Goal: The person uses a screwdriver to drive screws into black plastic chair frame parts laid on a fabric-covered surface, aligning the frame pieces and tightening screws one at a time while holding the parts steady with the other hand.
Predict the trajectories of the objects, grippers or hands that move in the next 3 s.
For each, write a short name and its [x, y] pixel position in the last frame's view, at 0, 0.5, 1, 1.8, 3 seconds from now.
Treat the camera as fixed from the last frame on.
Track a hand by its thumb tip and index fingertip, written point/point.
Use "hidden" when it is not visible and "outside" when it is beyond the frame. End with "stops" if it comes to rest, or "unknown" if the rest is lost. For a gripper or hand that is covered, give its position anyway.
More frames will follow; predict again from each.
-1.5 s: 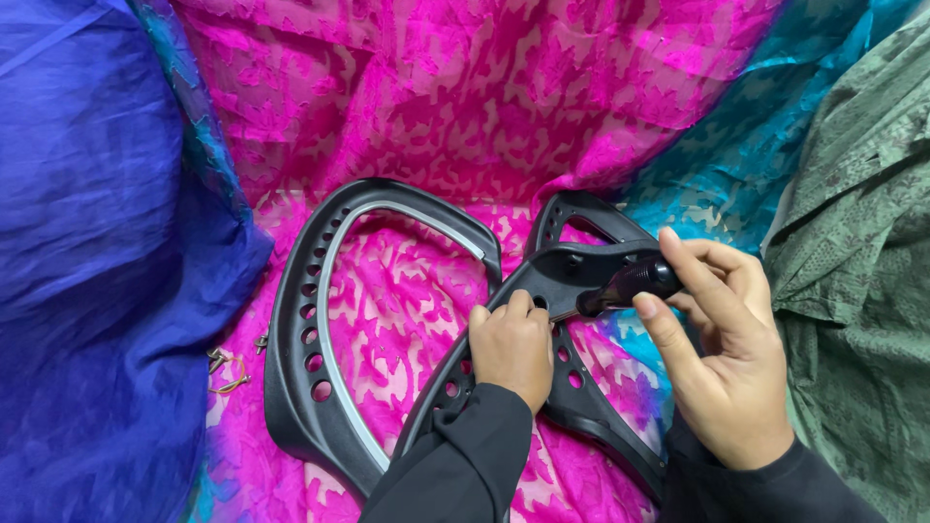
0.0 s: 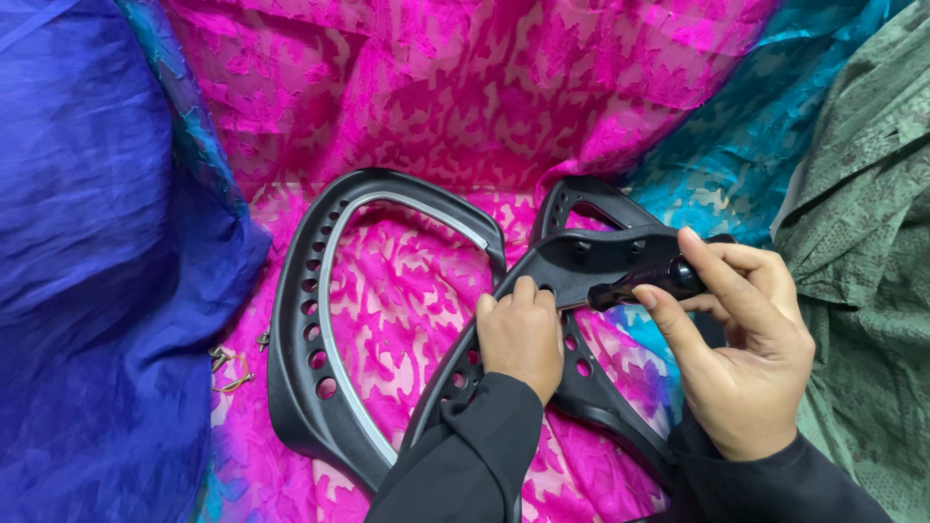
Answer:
left hand: [554, 314]/[548, 309] [553, 316]/[548, 311] [554, 314]/[547, 311] [542, 315]/[546, 312] [543, 330]/[544, 315]
right hand: [642, 297]/[684, 232] [646, 292]/[677, 223] [633, 292]/[662, 224] [640, 306]/[660, 255] [666, 299]/[692, 244]

